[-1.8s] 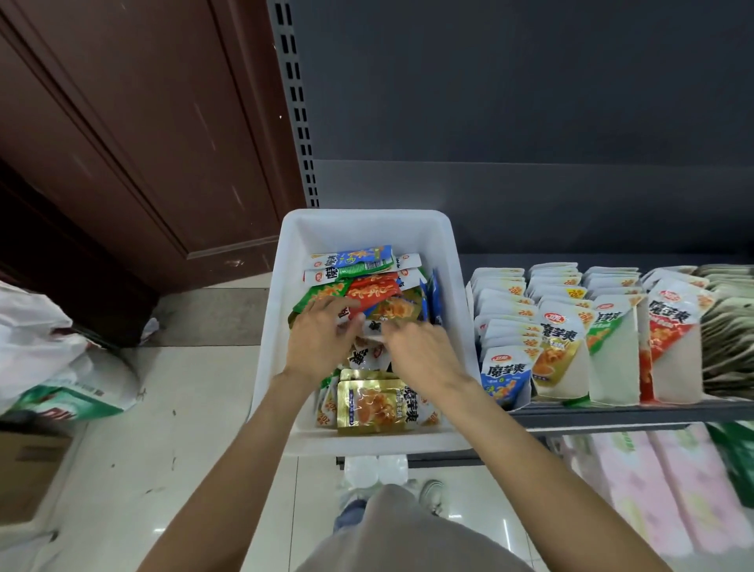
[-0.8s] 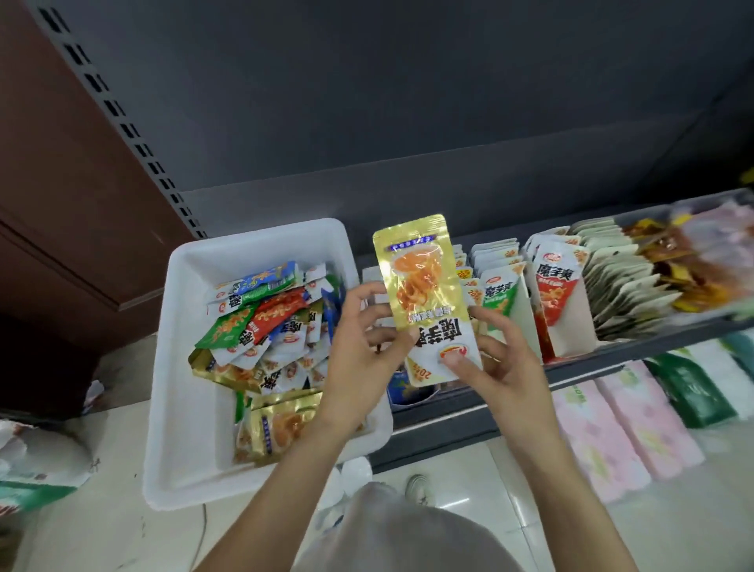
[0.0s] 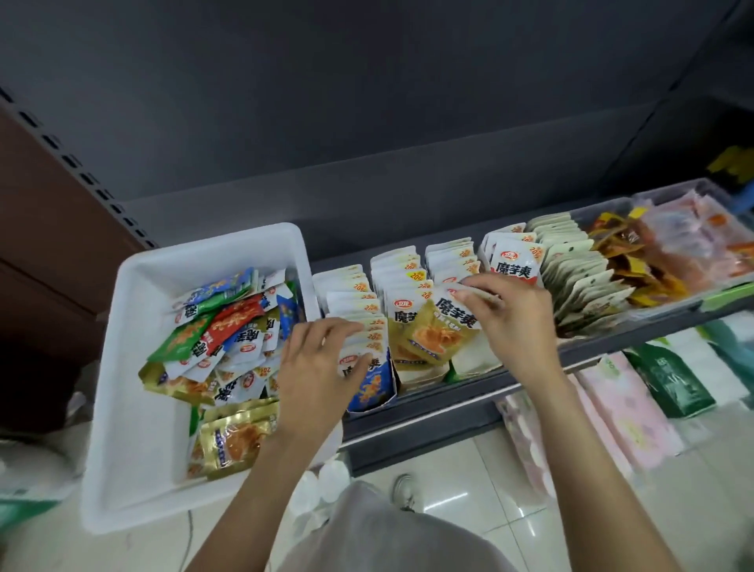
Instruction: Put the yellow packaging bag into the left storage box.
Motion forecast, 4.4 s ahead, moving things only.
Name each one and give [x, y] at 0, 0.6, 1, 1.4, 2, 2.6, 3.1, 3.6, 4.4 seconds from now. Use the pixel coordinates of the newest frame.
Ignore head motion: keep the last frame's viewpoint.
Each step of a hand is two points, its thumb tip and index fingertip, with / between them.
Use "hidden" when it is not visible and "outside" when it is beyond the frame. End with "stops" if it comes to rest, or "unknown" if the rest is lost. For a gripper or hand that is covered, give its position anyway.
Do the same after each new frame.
yellow snack packet: [439, 327] [402, 340] [402, 340] [402, 340] [402, 340] [402, 340] hidden hidden hidden
yellow snack packet: [245, 438] [245, 438] [236, 437] [236, 415] [255, 349] [460, 311] [416, 341] stops
yellow snack packet: hidden hidden hidden hidden [233, 442] [233, 442] [233, 442] [233, 442] [220, 379]
left hand: [365, 352]/[357, 329] [244, 341]/[246, 329] [236, 429]/[234, 397] [240, 402]/[228, 375] [228, 368]/[233, 353] [356, 357]/[357, 352] [354, 355]/[354, 340] [254, 414]/[249, 389] [223, 387]/[222, 379]
right hand: [456, 290]/[458, 285] [411, 293]/[405, 282] [258, 408]/[235, 384] [263, 379]/[238, 361] [291, 317]/[292, 307] [492, 288]/[493, 277] [426, 320]/[430, 305] [289, 386]/[277, 381] [247, 356]/[247, 346]

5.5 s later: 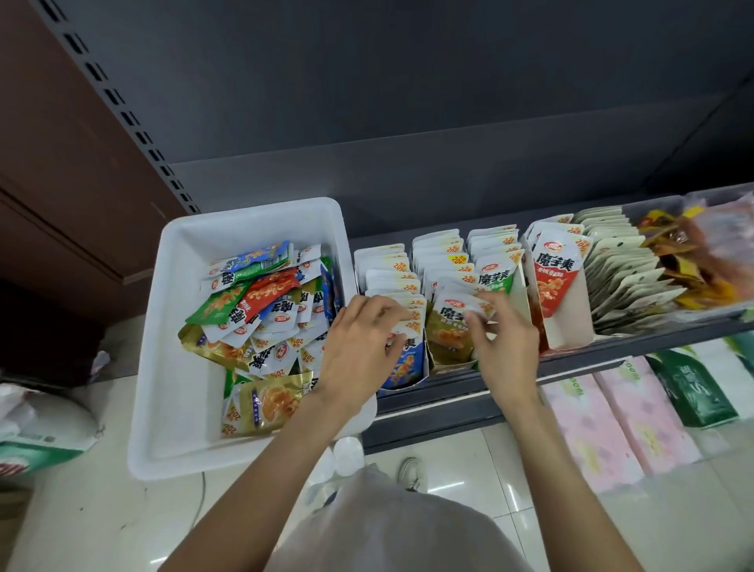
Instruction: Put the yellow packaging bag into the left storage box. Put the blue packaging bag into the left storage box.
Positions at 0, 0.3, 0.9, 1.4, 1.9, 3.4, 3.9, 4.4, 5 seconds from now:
yellow snack packet: [454, 323] [441, 335] [441, 335] [441, 335] [441, 335] hidden hidden hidden hidden
yellow snack packet: [278, 402] [278, 402] [276, 401] [256, 346] [421, 310] [450, 326] stops
blue snack packet: [251, 261] [251, 261] [251, 261] [251, 261] [251, 261] [251, 261] [236, 278] [232, 285] [353, 290]
green snack packet: [250, 272] [250, 272] [250, 272] [250, 272] [250, 272] [250, 272] [247, 299] [262, 279] [247, 289]
left hand: [400, 336]/[408, 314] [391, 325]/[397, 307] [287, 398]/[283, 357] [250, 354]/[247, 341] [334, 324]/[337, 313] [229, 316]/[214, 296] [234, 307]/[231, 298] [235, 282]/[238, 281] [346, 293]/[341, 280]
right hand: [468, 311]/[475, 295] [482, 305]/[487, 283] [303, 379]/[293, 366] [286, 320]/[294, 318] [476, 304]/[482, 279] [260, 280]/[245, 261] [258, 281]/[248, 275] [255, 291]/[255, 292] [367, 268]/[382, 213]

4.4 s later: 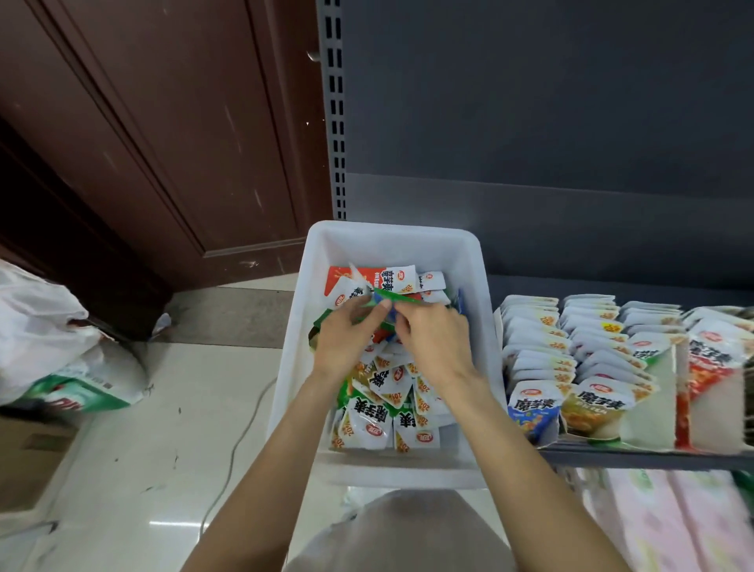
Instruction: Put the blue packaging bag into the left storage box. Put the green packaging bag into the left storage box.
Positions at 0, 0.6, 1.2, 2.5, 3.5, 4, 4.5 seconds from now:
blue snack packet: [379, 300] [629, 364] [574, 420] [547, 424] [547, 424] hidden hidden
blue snack packet: hidden hidden [482, 326] [451, 317] [601, 389] [559, 428] [558, 422]
green snack packet: [397, 297] [376, 303] stops
left hand: [386, 298]/[379, 295] [550, 349]/[553, 336] [502, 387]/[514, 366] [396, 355]/[387, 323] [537, 403]/[525, 384] [523, 420]/[523, 413] [474, 365]/[469, 355]
right hand: [401, 311]/[397, 311] [592, 332]/[636, 283] [557, 403]/[572, 388] [446, 338]/[438, 327] [609, 376]/[636, 345] [562, 421]/[561, 415] [554, 397]/[559, 385]

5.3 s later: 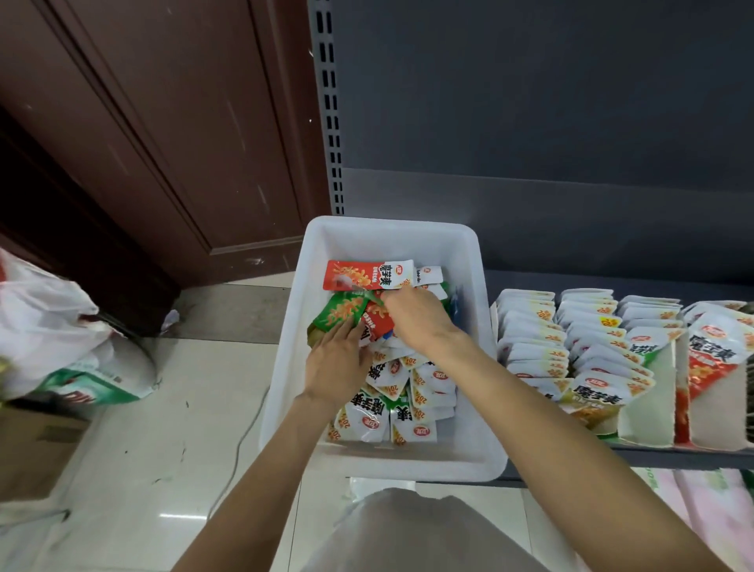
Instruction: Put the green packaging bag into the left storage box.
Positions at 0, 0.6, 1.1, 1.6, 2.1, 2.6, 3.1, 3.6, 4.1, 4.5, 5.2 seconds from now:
green snack packet: [368, 292] [553, 330] outside [656, 359] [656, 359] [656, 359] [656, 359] [656, 359] hidden hidden hidden
green snack packet: [341, 311] [341, 311] [341, 311] [341, 311] [341, 311] [352, 305] [407, 309] outside [666, 372] [658, 369] [658, 369]
green snack packet: hidden hidden hidden hidden hidden hidden hidden hidden hidden [550, 331] [443, 301]
left hand: [372, 339]/[361, 312] [518, 349]/[526, 318] [625, 382]/[636, 355] [614, 382]/[615, 349] [372, 339]/[369, 322] [359, 320]/[351, 312] [408, 357]/[412, 347] [605, 394]/[589, 343] [623, 394]/[631, 354] [632, 348]/[632, 328] [402, 351]/[393, 308]
right hand: [406, 304]/[388, 299] [578, 343]/[610, 293] outside [688, 350]/[705, 330] [514, 339]/[494, 325] [378, 318]/[376, 294] [418, 295]/[438, 260] outside [669, 366]/[681, 345] [717, 347]/[735, 325] [441, 329]/[430, 317]

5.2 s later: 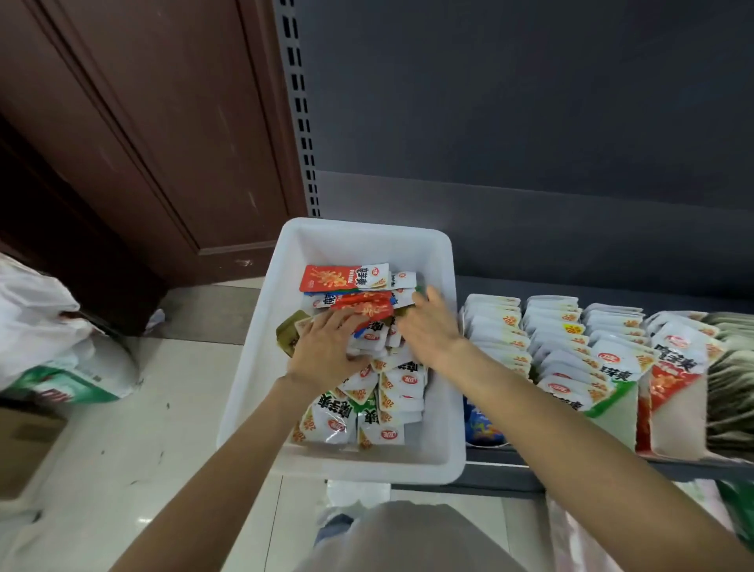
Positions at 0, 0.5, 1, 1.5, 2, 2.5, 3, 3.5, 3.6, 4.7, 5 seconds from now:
green snack packet: [412, 304] [413, 300] [399, 304] [494, 302] [645, 339] [684, 381] [628, 391] [617, 391] stops
green snack packet: hidden hidden hidden hidden hidden hidden [416, 320] [416, 320] [416, 320] [395, 314] [391, 321]
left hand: [371, 354]/[365, 311] [370, 353]/[363, 309] [365, 348]/[360, 308] [493, 350]/[481, 281] [604, 330]/[621, 303] [650, 384]/[664, 366] [632, 370]/[634, 363] [445, 314]/[439, 309] [377, 318]/[372, 311] [363, 354]/[369, 342] [374, 364]/[382, 324]
right hand: [412, 332]/[402, 321] [414, 334]/[412, 334] [405, 303]/[399, 306] [529, 297]/[538, 259] [745, 319]/[741, 292] [728, 362]/[708, 355] [654, 376]/[655, 368] [601, 332]/[594, 317] [502, 323]/[488, 311] [407, 331]/[391, 320] [411, 355]/[397, 341]

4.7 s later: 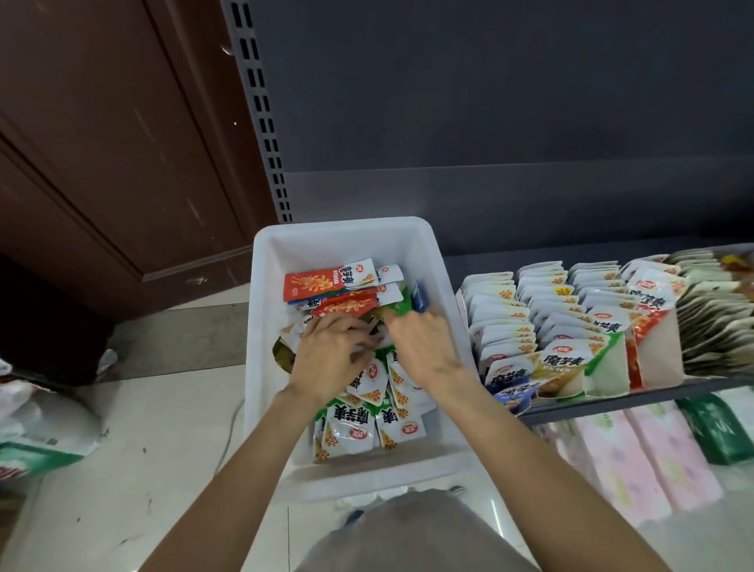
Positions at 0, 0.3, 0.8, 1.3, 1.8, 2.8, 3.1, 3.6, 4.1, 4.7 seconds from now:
green snack packet: [395, 309] [396, 318] [468, 299] [613, 340] [640, 347] [608, 344] [608, 344] [608, 344] hidden hidden
green snack packet: hidden hidden hidden [422, 328] [422, 328] [402, 324] [399, 312] [430, 321] [508, 327] [680, 342]
left hand: [368, 356]/[373, 342] [386, 364]/[385, 322] [482, 327]/[474, 283] [596, 322]/[637, 307] [636, 325]/[641, 315] [355, 364]/[354, 339] [356, 364]/[358, 328] [375, 318]/[357, 273] [507, 336]/[503, 317] [699, 330]/[689, 329]
right hand: [412, 324]/[392, 316] [424, 348]/[409, 337] [522, 266]/[512, 257] [650, 293]/[665, 277] [665, 323]/[665, 320] [415, 320]/[399, 314] [399, 328]/[390, 318] [470, 295]/[459, 275] [555, 324]/[550, 299] [711, 338]/[719, 328]

